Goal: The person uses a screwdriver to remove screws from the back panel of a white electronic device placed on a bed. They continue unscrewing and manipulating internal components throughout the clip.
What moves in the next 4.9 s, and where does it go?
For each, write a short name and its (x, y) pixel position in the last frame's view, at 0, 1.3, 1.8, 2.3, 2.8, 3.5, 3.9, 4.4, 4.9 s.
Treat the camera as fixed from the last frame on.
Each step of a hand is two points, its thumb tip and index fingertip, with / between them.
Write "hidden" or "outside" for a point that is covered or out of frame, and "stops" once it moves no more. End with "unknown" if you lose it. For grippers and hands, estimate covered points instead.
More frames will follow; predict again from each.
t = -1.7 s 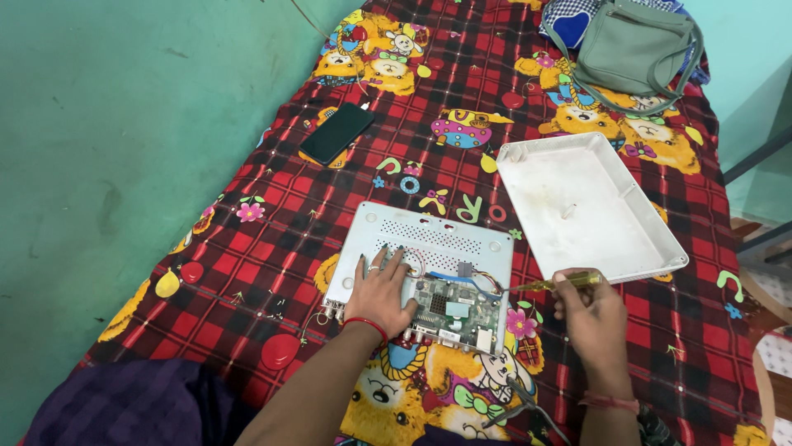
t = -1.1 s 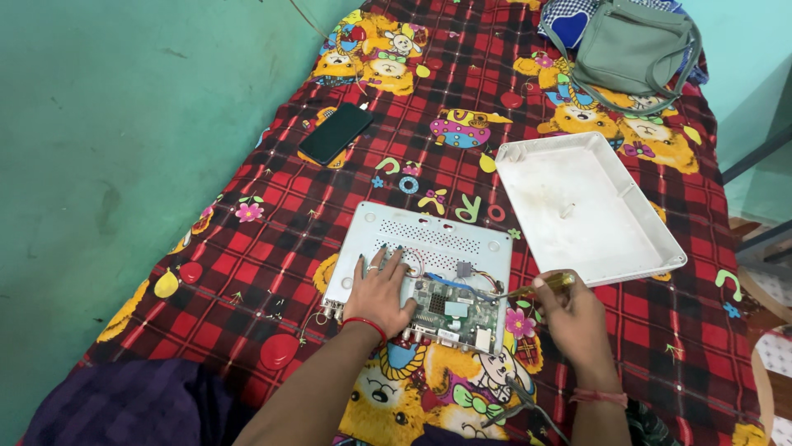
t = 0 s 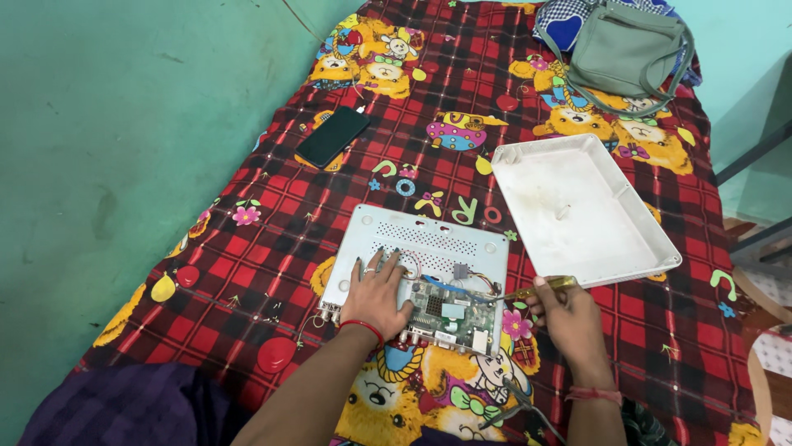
yellow-handled screwdriver: (533, 291) (543, 299) (550, 299) (544, 299) (552, 272) (511, 265) (542, 281) (535, 273) (528, 275)
blue data cable: (454, 287) (454, 287) (453, 282) (461, 281) (467, 269) (458, 267) stops
right hand: (539, 280)/(536, 288) (563, 292)/(548, 297) (569, 292)/(557, 296) (566, 295)/(554, 297) (573, 272)/(557, 270) (520, 268)/(516, 260) (556, 268)/(545, 281) (549, 265)/(542, 269) (546, 268)/(537, 270)

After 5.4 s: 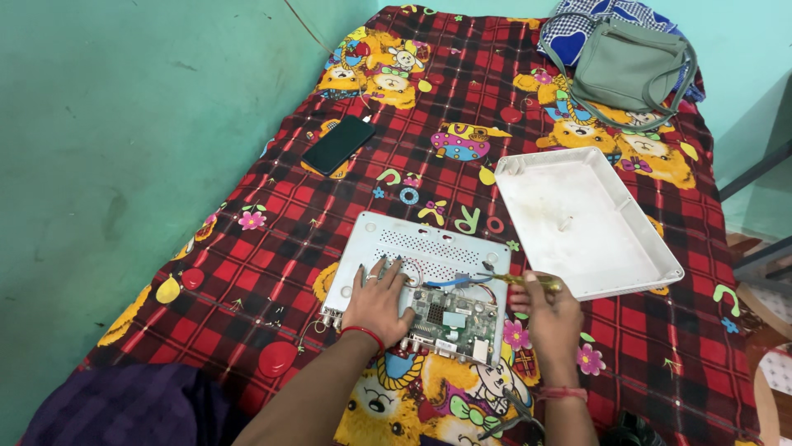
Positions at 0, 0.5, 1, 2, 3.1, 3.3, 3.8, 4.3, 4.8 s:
yellow-handled screwdriver: (519, 280) (515, 281) (517, 279) (514, 280) (494, 290) (506, 298) (499, 301) (502, 312) (502, 301)
right hand: (531, 275)/(526, 275) (534, 276)/(523, 273) (530, 277)/(523, 272) (529, 275)/(520, 273) (500, 293)/(498, 285) (518, 290)/(508, 288) (513, 293)/(502, 292) (516, 300)/(504, 299) (506, 295)/(503, 291)

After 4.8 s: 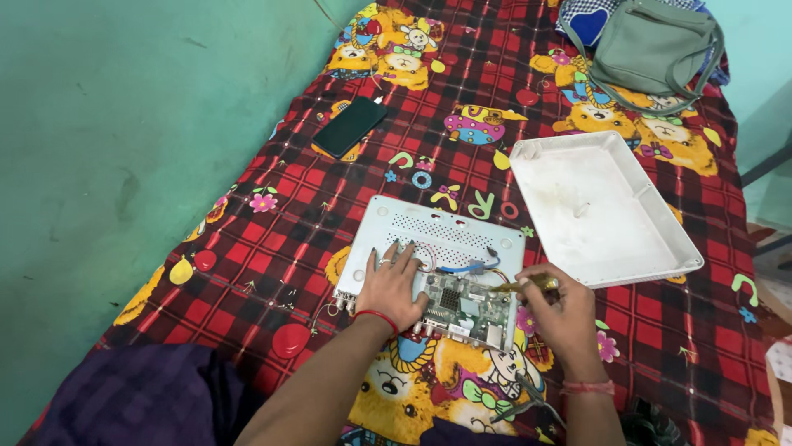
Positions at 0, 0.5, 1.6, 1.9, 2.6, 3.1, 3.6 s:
left hand: (425, 296)/(413, 259) (424, 295)/(414, 259) (424, 294)/(415, 259) (424, 295)/(414, 259) (427, 295)/(417, 259) (424, 288)/(423, 250) (382, 330)/(380, 320)
right hand: (522, 281)/(519, 278) (525, 283)/(514, 286) (528, 280)/(514, 287) (533, 280)/(519, 287) (549, 272)/(537, 275) (543, 279)/(534, 275) (539, 278)/(529, 274)

